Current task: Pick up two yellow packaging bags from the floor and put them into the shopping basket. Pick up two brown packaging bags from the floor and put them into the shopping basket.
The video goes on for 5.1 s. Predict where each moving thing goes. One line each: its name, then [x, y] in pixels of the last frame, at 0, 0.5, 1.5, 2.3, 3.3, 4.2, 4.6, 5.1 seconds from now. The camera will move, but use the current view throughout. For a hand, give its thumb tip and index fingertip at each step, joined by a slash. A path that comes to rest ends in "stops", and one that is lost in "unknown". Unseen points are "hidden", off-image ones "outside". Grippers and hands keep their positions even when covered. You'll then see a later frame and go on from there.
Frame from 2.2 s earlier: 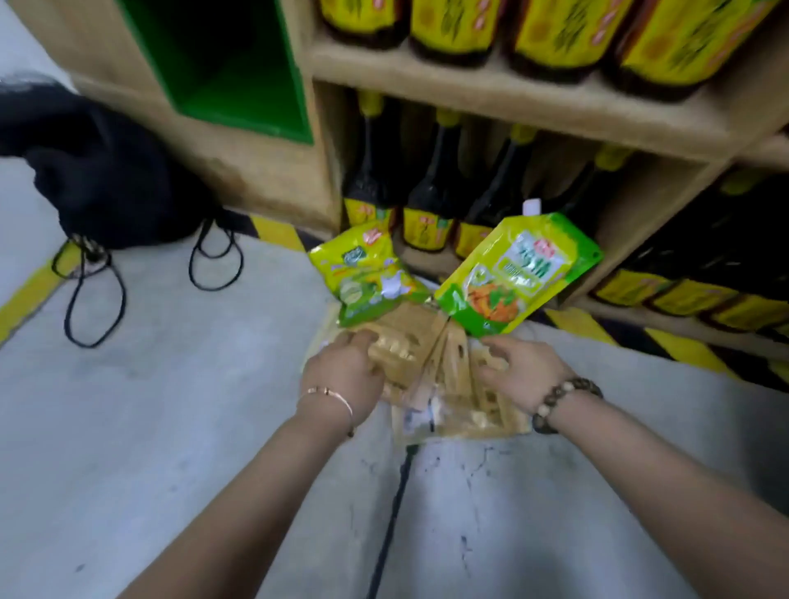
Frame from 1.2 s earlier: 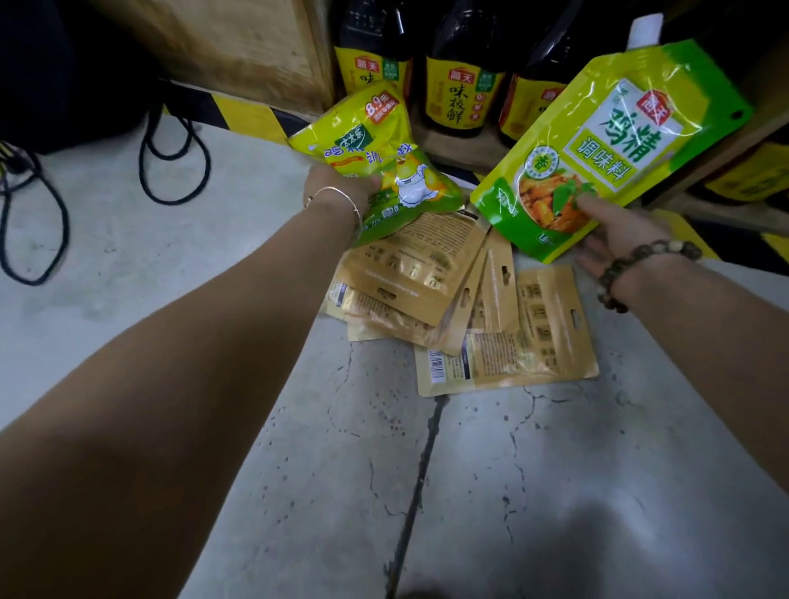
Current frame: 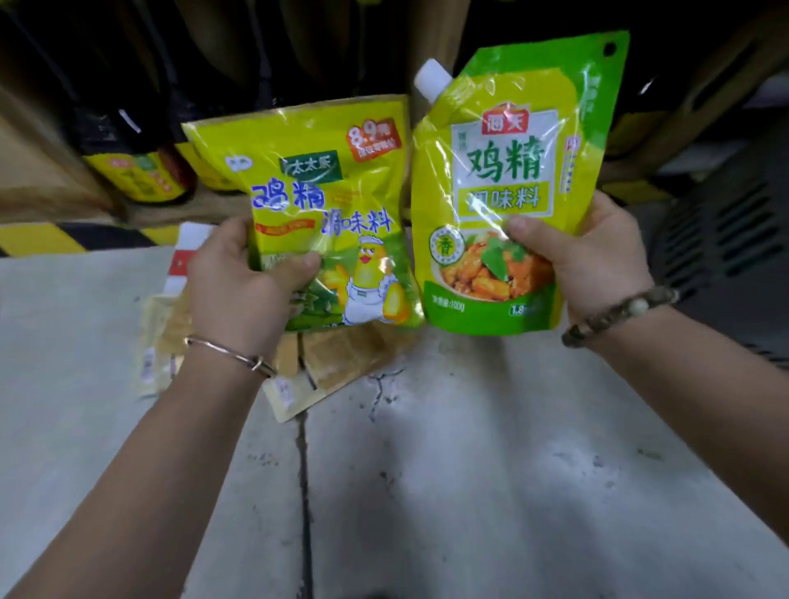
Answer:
yellow chicken seasoning bag: [314, 212] outside outside outside hidden hidden hidden hidden
yellow-green spouted pouch: [508, 185] hidden hidden outside hidden hidden hidden hidden
brown mushroom seasoning pouch: [234, 293] [234, 293] [234, 293] [234, 293] [234, 293] [234, 293] [242, 265] [250, 247]
left hand: [314, 256]/[294, 217] outside outside outside [491, 75]/[477, 8] [248, 330]/[229, 298] [245, 321]/[241, 280] [177, 247]/[165, 221]

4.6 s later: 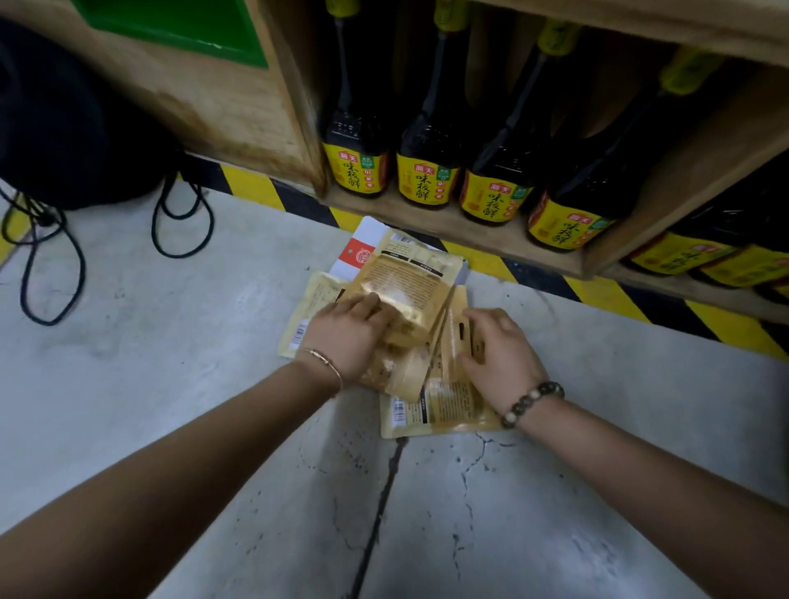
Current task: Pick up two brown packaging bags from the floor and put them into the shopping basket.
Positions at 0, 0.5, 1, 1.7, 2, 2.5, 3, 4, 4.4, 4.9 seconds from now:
brown mushroom seasoning pouch: [404, 284] [434, 290] [492, 317] [492, 349] [511, 337] [598, 357] [609, 362] outside hidden hidden
brown mushroom seasoning pouch: [394, 364] [394, 364] [374, 356] [415, 361] [445, 366] [532, 375] [537, 382] [698, 419] outside hidden
brown mushroom seasoning pouch: [451, 336] [451, 336] [451, 336] [425, 356] [415, 365] [400, 376] [398, 376] [489, 345] [723, 324] hidden
left hand: [385, 333]/[395, 293] [382, 273]/[379, 242] [357, 393]/[364, 317] [372, 313]/[382, 330] [394, 322]/[398, 322] [404, 419]/[408, 344] [395, 410]/[395, 362] [461, 326]/[469, 296] [630, 272]/[673, 216] unknown
right hand: [460, 349]/[461, 309] [467, 298]/[466, 302] [516, 318]/[513, 304] [472, 345]/[464, 338] [494, 332]/[455, 344] [527, 384]/[533, 367] [536, 385]/[549, 370] [696, 447]/[733, 402] outside unknown

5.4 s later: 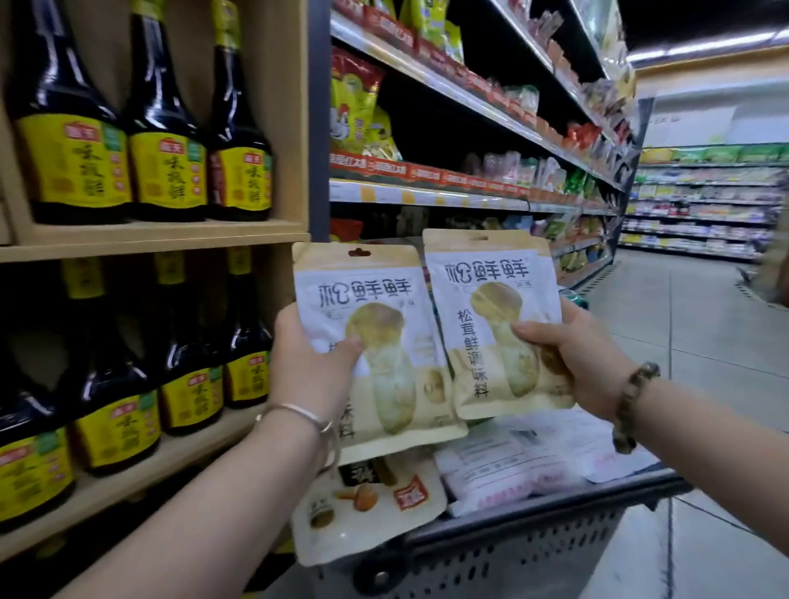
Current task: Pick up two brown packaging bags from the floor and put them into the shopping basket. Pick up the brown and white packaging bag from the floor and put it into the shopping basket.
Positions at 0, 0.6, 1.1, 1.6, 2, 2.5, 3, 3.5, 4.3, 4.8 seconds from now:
brown mushroom seasoning pouch: [496, 324] [572, 389] [540, 379] [508, 356] [503, 355] [510, 354] hidden hidden hidden hidden
brown mushroom seasoning pouch: [376, 350] [520, 394] [504, 394] [540, 415] [529, 412] [538, 412] [508, 414] stops
left hand: [355, 331]/[327, 302] [487, 370]/[500, 314] [556, 412]/[521, 370] [552, 390]/[512, 350] [516, 389]/[480, 357] [510, 379]/[480, 350] [388, 341]/[377, 309] outside outside outside
right hand: [510, 329]/[507, 302] [580, 380]/[584, 347] [543, 369]/[528, 347] [505, 356]/[498, 354] [481, 369]/[481, 345] [488, 369]/[488, 340] [406, 350]/[398, 303] outside outside outside

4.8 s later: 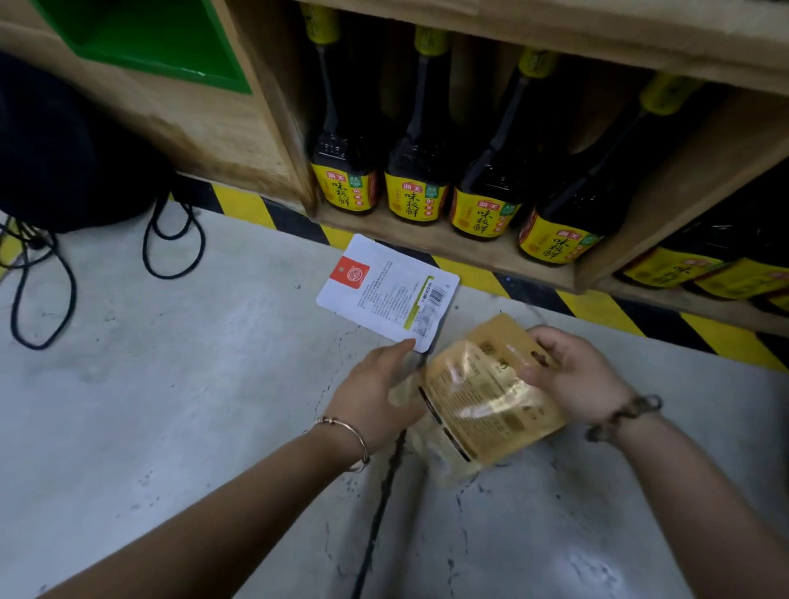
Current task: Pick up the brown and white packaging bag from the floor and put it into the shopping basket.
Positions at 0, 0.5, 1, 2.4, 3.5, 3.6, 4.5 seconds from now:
brown mushroom seasoning pouch: [483, 398] [402, 372] [285, 371] hidden hidden hidden hidden
left hand: [426, 399]/[414, 332] [391, 399]/[388, 386] [296, 375]/[286, 381] unknown
right hand: [516, 372]/[509, 359] [435, 298]/[417, 284] [399, 321]/[400, 272] unknown

